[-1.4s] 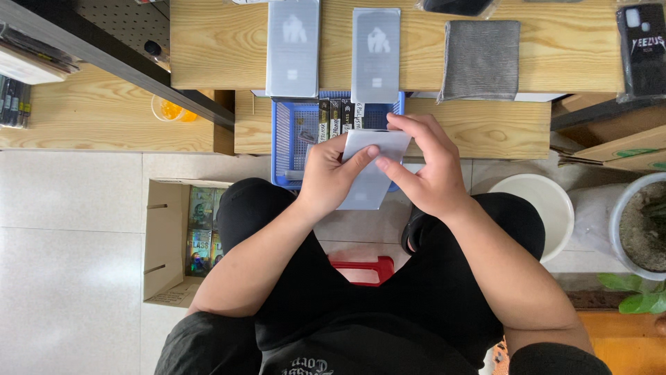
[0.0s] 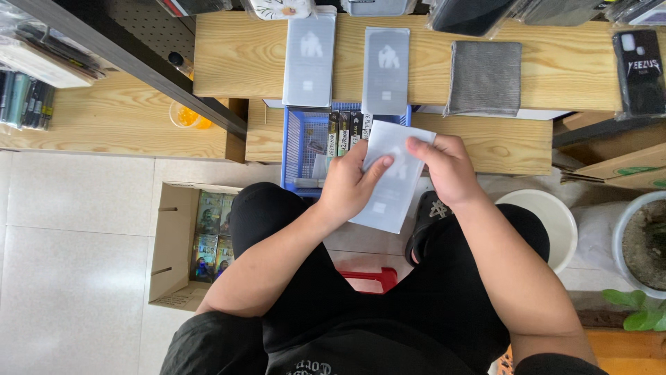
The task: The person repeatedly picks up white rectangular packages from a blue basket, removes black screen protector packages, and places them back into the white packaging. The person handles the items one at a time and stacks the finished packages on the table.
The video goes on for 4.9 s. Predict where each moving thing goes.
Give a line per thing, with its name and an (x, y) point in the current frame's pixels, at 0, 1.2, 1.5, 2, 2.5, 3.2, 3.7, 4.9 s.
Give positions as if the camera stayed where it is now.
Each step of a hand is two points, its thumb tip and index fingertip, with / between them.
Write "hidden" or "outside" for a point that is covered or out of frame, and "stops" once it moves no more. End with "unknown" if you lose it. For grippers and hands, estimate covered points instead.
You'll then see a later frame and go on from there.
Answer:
white sleeved screen protector package: (391, 177) (315, 58) stops
white paper sleeve: (386, 71) (387, 69) (390, 76) (369, 117) (371, 151) (357, 148) (347, 154) (391, 225)
black screen protector: hidden hidden hidden hidden hidden (353, 83) (337, 79) (421, 166)
left hand: (390, 157)/(371, 167) (314, 47)/(292, 36) (326, 49)/(295, 40) (361, 86)/(353, 71) (341, 118)/(412, 142) (322, 119)/(396, 128) (310, 126)/(385, 130) (377, 160)/(440, 197)
right hand: (409, 142)/(402, 152) (395, 103)/(400, 113) (402, 108)/(402, 113) (402, 160)/(398, 163) (369, 192)/(370, 208) (367, 193)/(362, 197) (381, 189)/(377, 189) (490, 108)/(436, 95)

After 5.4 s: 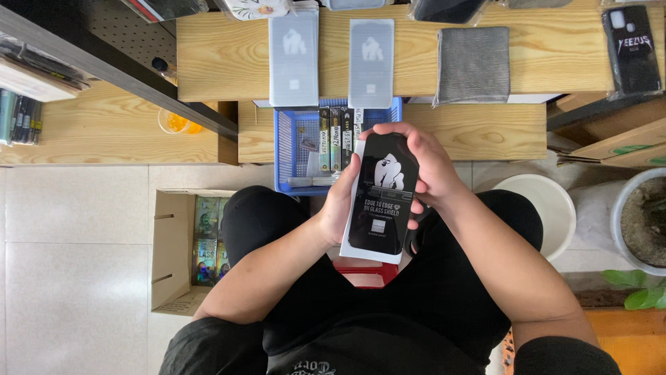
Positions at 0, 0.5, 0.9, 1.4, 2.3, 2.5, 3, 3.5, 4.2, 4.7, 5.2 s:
white paper sleeve: (359, 214) (350, 188) (346, 180) (318, 159) (355, 184) (351, 185) (333, 164) (350, 181) (338, 175) (361, 186) (347, 175)
black screen protector: (383, 194) (366, 189) (362, 187) (333, 166) (366, 196) (364, 196) (349, 177) (363, 194) (355, 184) (372, 201) (367, 192)
left hand: (358, 151)/(421, 180) (337, 139)/(397, 156) (333, 141)/(382, 150) (286, 117)/(351, 119) (344, 149)/(393, 156) (344, 145)/(393, 159) (315, 122)/(369, 130) (340, 146)/(392, 152) (331, 119)/(380, 132) (361, 153)/(402, 170) (335, 149)/(387, 154)
right hand: (414, 132)/(378, 126) (406, 166)/(389, 116) (382, 191)/(364, 136) (351, 266)/(320, 218) (397, 189)/(370, 142) (395, 188)/(379, 132) (347, 255)/(321, 218) (390, 196)/(376, 134) (353, 234)/(328, 193) (381, 200)/(361, 147) (387, 183)/(383, 121)

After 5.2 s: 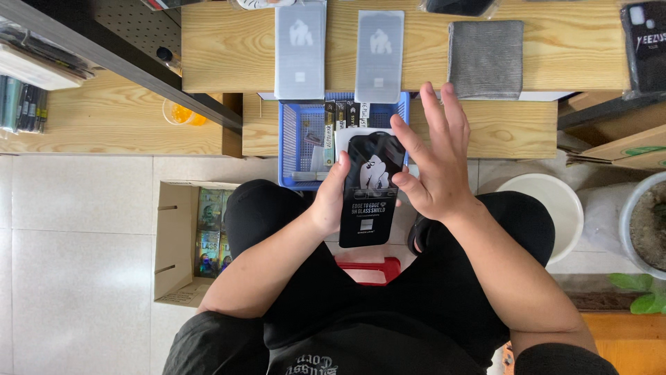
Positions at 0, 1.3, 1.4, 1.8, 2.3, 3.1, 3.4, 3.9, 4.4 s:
white paper sleeve: (352, 172) (288, 137) (281, 134) (284, 145) (288, 150) (304, 159) (310, 161) (359, 185) (365, 164)
black screen protector: (371, 190) (312, 139) (304, 135) (305, 133) (308, 142) (318, 141) (329, 147) (376, 194) (381, 177)
left hand: (341, 145)/(394, 152) (261, 106)/(322, 88) (254, 105)/(305, 83) (248, 108)/(270, 81) (249, 111)/(276, 83) (262, 110)/(285, 84) (287, 110)/(303, 87) (374, 179)/(385, 124) (402, 190)/(372, 113)
right hand: (393, 181)/(390, 117) (380, 205)/(353, 161) (380, 208)/(351, 165) (370, 236)/(345, 186) (374, 228)/(351, 183) (360, 239)/(344, 193) (360, 256)/(338, 211) (394, 209)/(369, 163) (400, 175)/(399, 113)

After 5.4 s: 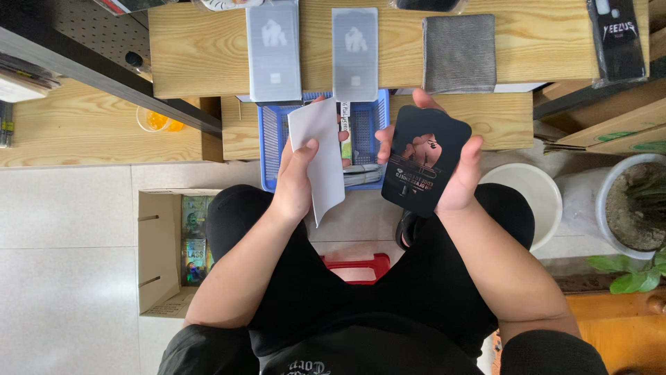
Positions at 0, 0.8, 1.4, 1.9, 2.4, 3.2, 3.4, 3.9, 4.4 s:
white paper sleeve: (318, 158) (330, 161) (331, 162) (340, 159) (353, 148) (346, 148) (345, 150) (363, 164) (353, 184)
black screen protector: (425, 160) (423, 153) (421, 156) (420, 159) (459, 136) (414, 139) (408, 142) (386, 148) hidden
left hand: (315, 140)/(321, 100) (331, 144)/(336, 108) (332, 145)/(336, 109) (332, 141)/(341, 157) (345, 151)/(346, 156) (334, 170)/(355, 146) (348, 159)/(358, 149) (360, 162)/(364, 145) (357, 158)/(342, 128)
right hand: (481, 143)/(415, 97) (475, 111)/(411, 95) (470, 110)/(405, 98) (469, 127)/(402, 100) (527, 131)/(485, 68) (453, 151)/(466, 97) (433, 152)/(461, 102) (374, 171)/(421, 114) (365, 169)/(362, 143)

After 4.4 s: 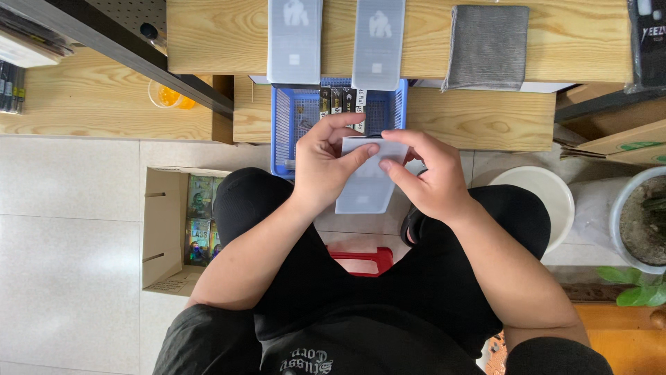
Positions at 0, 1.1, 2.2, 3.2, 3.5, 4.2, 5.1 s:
white paper sleeve: (369, 176) (344, 156) (378, 181) (351, 107) (304, 50) (297, 29) (294, 23)
white paper sleeve: (378, 42) (378, 42) (378, 42) (378, 42) (378, 42) (379, 42) (337, 104)
left hand: (376, 149)/(362, 117) (299, 99)/(311, 124) (390, 151)/(371, 157) (335, 119)/(317, 85) (289, 69)/(294, 55) (290, 45)/(286, 29) (303, 64)/(330, 32)
right hand: (383, 161)/(383, 134) (340, 205)/(349, 221) (405, 137)/(407, 160) (366, 151)/(364, 170) (366, 140)/(359, 153) (384, 91)/(385, 101) (369, 157)/(368, 164)

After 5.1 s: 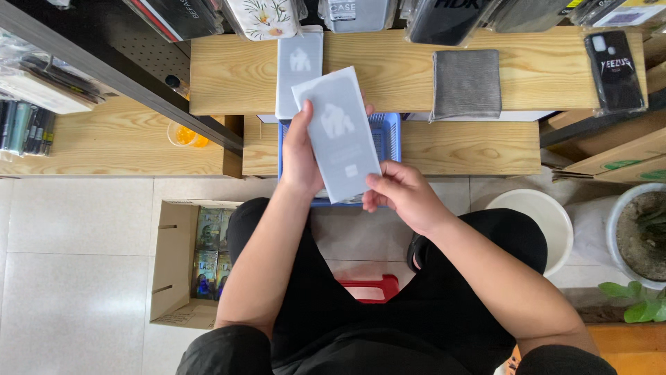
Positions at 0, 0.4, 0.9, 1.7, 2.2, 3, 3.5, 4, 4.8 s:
white paper sleeve: (338, 134) (347, 152) (344, 149) (393, 185) (415, 210) (413, 212) (390, 215) (364, 188) (336, 157)
black screen protector: hidden hidden (339, 103) (409, 134) (472, 128) (473, 130) (407, 177) (385, 199) (351, 171)
left hand: (310, 103)/(331, 79) (315, 122)/(372, 105) (318, 124)/(377, 117) (384, 165)/(428, 174) (402, 196)/(453, 208) (403, 187)/(444, 205) (378, 160)/(436, 179) (363, 146)/(411, 163) (314, 121)/(371, 125)
right hand: (368, 179)/(368, 186) (357, 204)/(361, 211) (352, 201)/(351, 203) (436, 142)/(391, 110) (550, 76)/(497, 63) (553, 81)/(501, 68) (448, 113)/(407, 113) (437, 133)/(394, 118) (365, 233)/(339, 187)

